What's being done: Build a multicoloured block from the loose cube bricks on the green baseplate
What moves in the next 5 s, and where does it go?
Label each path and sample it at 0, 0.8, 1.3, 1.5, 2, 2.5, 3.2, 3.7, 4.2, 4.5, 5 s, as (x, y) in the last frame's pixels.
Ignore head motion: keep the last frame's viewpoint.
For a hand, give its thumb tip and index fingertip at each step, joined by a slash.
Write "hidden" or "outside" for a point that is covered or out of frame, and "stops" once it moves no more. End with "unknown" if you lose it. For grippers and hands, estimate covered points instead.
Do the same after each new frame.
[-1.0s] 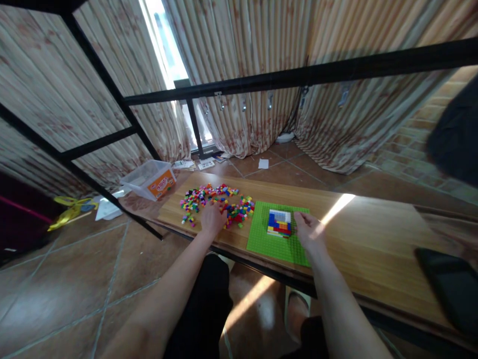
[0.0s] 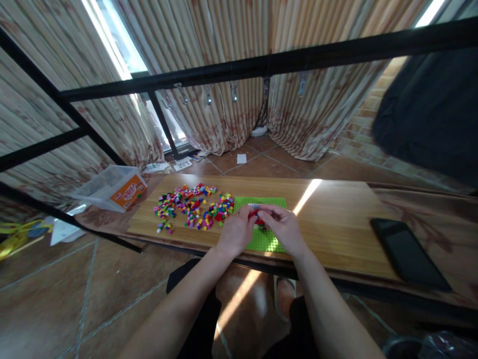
left hand: (254, 216)/(255, 216) (258, 216)/(265, 212) (246, 209)/(247, 207) (253, 211)/(250, 208) (253, 211)/(249, 207) (226, 222)/(227, 220) (207, 231)/(208, 228) (211, 225)/(211, 223) (206, 221)/(208, 219) (213, 222)/(215, 219) (215, 222)/(218, 224)
right hand: (259, 212)/(256, 210) (267, 211)/(267, 213) (266, 211)/(266, 214) (266, 211)/(265, 213) (265, 209)/(268, 214) (287, 203)/(287, 204) (223, 232)/(224, 235) (222, 227)/(220, 221) (219, 224)/(219, 219) (216, 224)/(215, 221) (222, 226)/(218, 229)

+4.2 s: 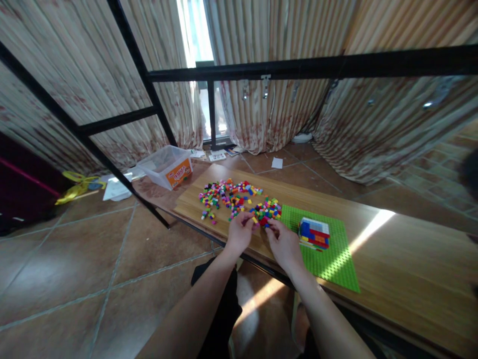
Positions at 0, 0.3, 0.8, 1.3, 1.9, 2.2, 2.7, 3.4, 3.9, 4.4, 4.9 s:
orange brick: hidden hidden hidden hidden hidden hidden hidden hidden (288, 220) (335, 236) (325, 234)
left hand: (252, 220)/(255, 218) (261, 224)/(263, 221) (262, 224)/(265, 227) (261, 226)/(263, 222) (241, 203)/(245, 193) (242, 200)/(246, 195) (241, 200)/(245, 196) (234, 189)/(234, 190) (288, 217)/(287, 216) (328, 236)/(323, 233) (299, 225)/(301, 223)
right hand: (268, 228)/(265, 221) (266, 227)/(263, 223) (271, 231)/(264, 232) (268, 233)/(263, 227) (269, 231)/(263, 230) (270, 232)/(264, 231) (273, 233)/(267, 234) (269, 234)/(263, 235) (285, 229)/(284, 221) (336, 244)/(334, 238) (325, 238)/(324, 235)

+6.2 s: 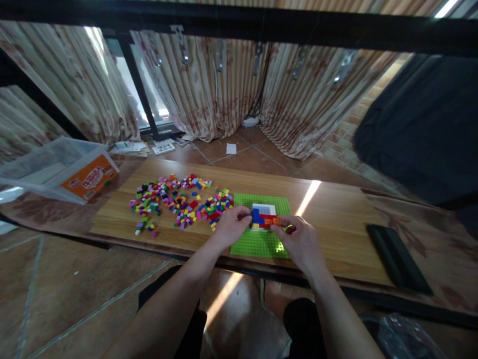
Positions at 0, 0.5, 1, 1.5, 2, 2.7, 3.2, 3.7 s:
left hand: (250, 219)/(253, 217) (250, 220)/(254, 217) (250, 220)/(253, 218) (250, 221)/(254, 219) (250, 221)/(253, 219) (250, 221)/(254, 220) (262, 226)/(266, 219) (264, 232)/(272, 222)
right hand: (275, 224)/(277, 222) (280, 219)/(279, 219) (282, 226)/(277, 221) (279, 222)/(281, 221) (269, 223)/(276, 224) (272, 221)/(279, 229) (270, 219)/(278, 228) (280, 215)/(280, 226)

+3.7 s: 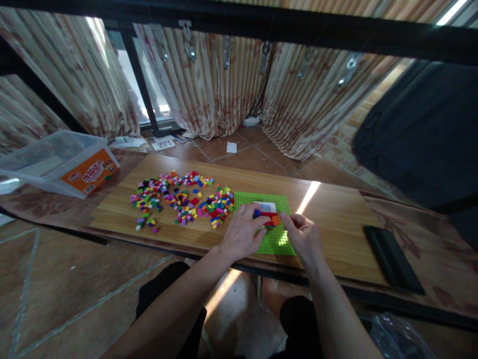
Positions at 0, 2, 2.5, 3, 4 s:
left hand: (265, 230)/(272, 221) (268, 228)/(269, 221) (268, 220)/(267, 222) (231, 254)/(237, 243) (214, 328)/(224, 310)
right hand: (281, 214)/(280, 225) (274, 211)/(274, 221) (267, 211)/(269, 220) (321, 231)/(300, 238) outside

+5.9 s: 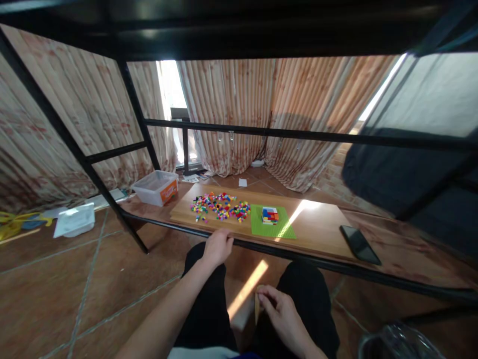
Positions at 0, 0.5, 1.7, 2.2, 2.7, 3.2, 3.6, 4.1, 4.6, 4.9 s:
left hand: (231, 240)/(234, 236) (231, 214)/(229, 212) (275, 227)/(279, 224) (272, 226)/(275, 215) (273, 227)/(276, 217) (276, 228)/(276, 215) (277, 229)/(275, 216) (248, 225)/(249, 218) (240, 217)/(239, 215) (238, 215)/(235, 214)
right hand: (259, 295)/(255, 301) (248, 303)/(244, 310) (276, 222)/(275, 225) (276, 216)/(275, 219) (279, 214)/(278, 218) (277, 213)/(276, 217) (275, 214)/(276, 217) (277, 214)/(278, 220) (274, 216)/(275, 222) (274, 216)/(274, 222)

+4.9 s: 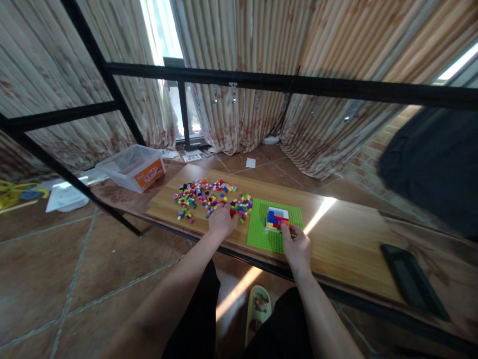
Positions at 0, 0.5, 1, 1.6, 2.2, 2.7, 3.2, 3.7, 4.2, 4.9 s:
small red brick: (233, 212) (245, 212) (276, 220) stops
left hand: (234, 215)/(231, 212) (245, 215)/(247, 206) (273, 226)/(282, 213) (276, 223)/(280, 222) (277, 225)/(285, 211) (273, 225)/(282, 207) (274, 226)/(279, 209) (247, 230)/(249, 214) (232, 221)/(235, 216) (247, 214)/(248, 217)
right hand: (284, 224)/(283, 228) (284, 222)/(282, 227) (290, 222)/(284, 226) (289, 223)/(283, 226) (289, 222)/(283, 225) (282, 220)/(283, 223) (280, 219)/(282, 222) (295, 220)/(288, 226) stops

